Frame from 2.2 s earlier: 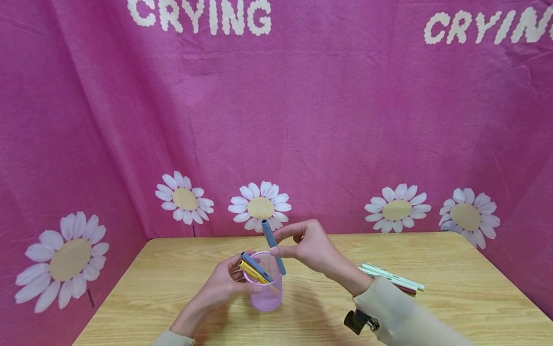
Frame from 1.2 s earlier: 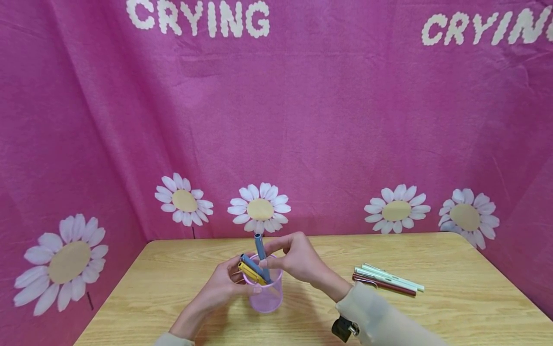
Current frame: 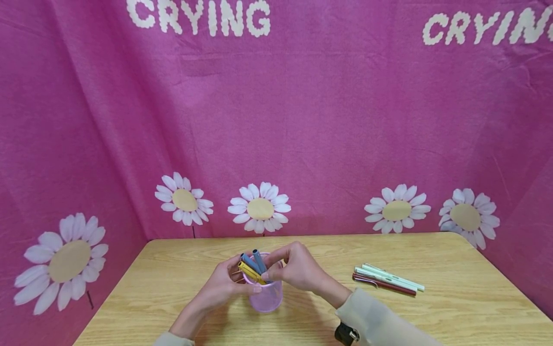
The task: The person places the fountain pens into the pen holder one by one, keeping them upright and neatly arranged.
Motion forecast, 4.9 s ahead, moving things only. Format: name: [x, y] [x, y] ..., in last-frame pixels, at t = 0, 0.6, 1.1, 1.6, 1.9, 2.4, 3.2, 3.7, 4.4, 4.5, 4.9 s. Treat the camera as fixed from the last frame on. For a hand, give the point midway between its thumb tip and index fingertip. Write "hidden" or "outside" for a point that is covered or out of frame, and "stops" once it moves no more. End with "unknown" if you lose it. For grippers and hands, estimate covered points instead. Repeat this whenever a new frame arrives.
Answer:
blue-gray fountain pen: [262, 266] [254, 277] stops
dark red fountain pen: [385, 285] [385, 285] [385, 285] [385, 285] [385, 285] [385, 285] [385, 285] [371, 283] [372, 290] stops
right hand: [265, 268] [269, 267] [295, 270] [319, 276] [332, 279] [351, 280] [373, 281] [369, 283] [371, 289] stops

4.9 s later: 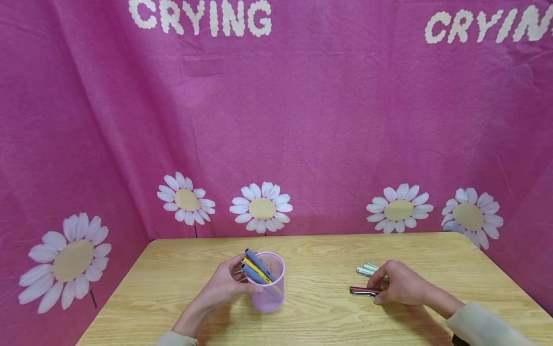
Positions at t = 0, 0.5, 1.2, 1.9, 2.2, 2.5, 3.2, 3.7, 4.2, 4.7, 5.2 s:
dark red fountain pen: [372, 292] [372, 292] [370, 295] [362, 290] [357, 289] [349, 286] [322, 275] [303, 264] [290, 251] [278, 242] [272, 244]
right hand: [370, 292] [371, 292] [366, 294] [355, 287] [349, 285] [340, 281] [317, 269] [302, 258] [290, 246] [279, 236] [273, 238]

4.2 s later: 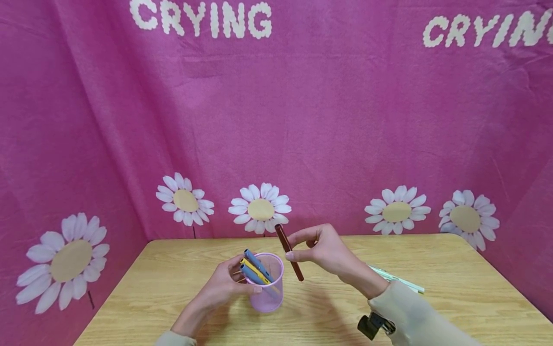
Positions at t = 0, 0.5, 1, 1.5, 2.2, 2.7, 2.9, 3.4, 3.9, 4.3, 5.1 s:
dark red fountain pen: [289, 252] [277, 243] [271, 245] [271, 251] [270, 257] [267, 265] [263, 269] stops
right hand: [289, 246] [278, 237] [272, 239] [272, 244] [271, 251] [270, 257] [271, 256] [284, 272] [319, 276] [351, 284] [380, 277]

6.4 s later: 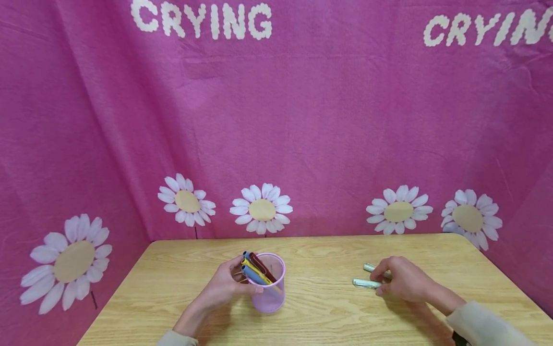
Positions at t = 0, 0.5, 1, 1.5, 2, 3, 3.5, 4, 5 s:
mint green fountain pen: [373, 284] [375, 288] [375, 289] [376, 289] [370, 285] [351, 282] [343, 281] [325, 275] [281, 254]
right hand: [373, 284] [372, 288] [371, 289] [371, 288] [364, 283] [343, 275] [334, 272] [319, 267] [280, 247]

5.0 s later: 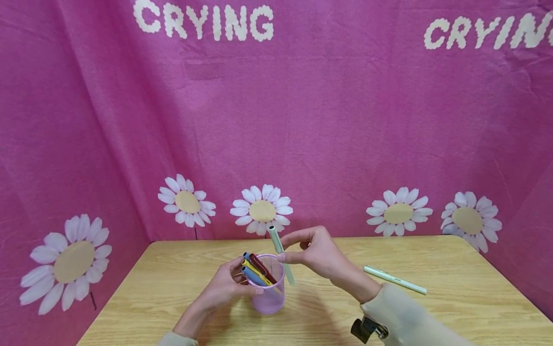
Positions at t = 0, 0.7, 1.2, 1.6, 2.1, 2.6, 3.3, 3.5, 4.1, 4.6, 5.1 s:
mint green fountain pen: [282, 255] [269, 251] [269, 258] [269, 261] [270, 263] [264, 270] [261, 274] stops
right hand: [281, 248] [268, 246] [269, 255] [270, 258] [271, 261] [271, 266] [298, 266] [308, 270] [346, 274] [367, 275] [379, 274]

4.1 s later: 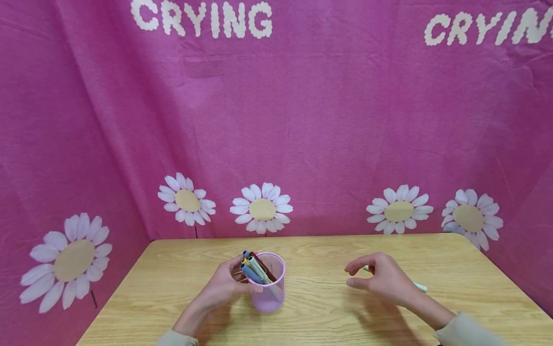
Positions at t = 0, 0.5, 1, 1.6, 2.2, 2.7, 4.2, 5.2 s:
mint green fountain pen: [419, 286] [419, 286] [419, 286] [385, 274] [384, 281] [382, 285] [382, 288] [371, 285]
right hand: [346, 272] [367, 274] [379, 272] [382, 270] [378, 278] [378, 282] [373, 284] [355, 276]

